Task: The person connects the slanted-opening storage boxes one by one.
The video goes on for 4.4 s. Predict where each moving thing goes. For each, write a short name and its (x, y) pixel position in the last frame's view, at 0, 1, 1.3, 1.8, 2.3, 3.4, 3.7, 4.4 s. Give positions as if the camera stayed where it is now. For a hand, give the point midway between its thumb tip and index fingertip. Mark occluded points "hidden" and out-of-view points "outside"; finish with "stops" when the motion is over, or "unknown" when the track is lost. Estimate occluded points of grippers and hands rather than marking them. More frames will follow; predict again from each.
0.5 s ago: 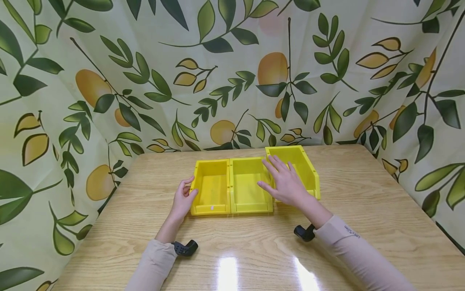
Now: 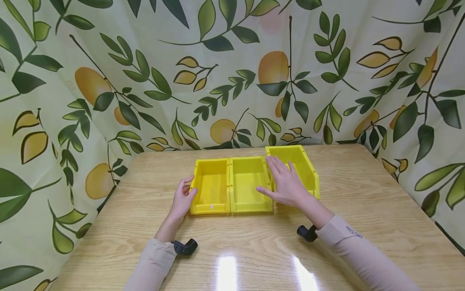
right hand: (264, 173) (262, 177) (263, 177) (264, 178) (262, 180) (258, 176) (257, 171) (254, 173)

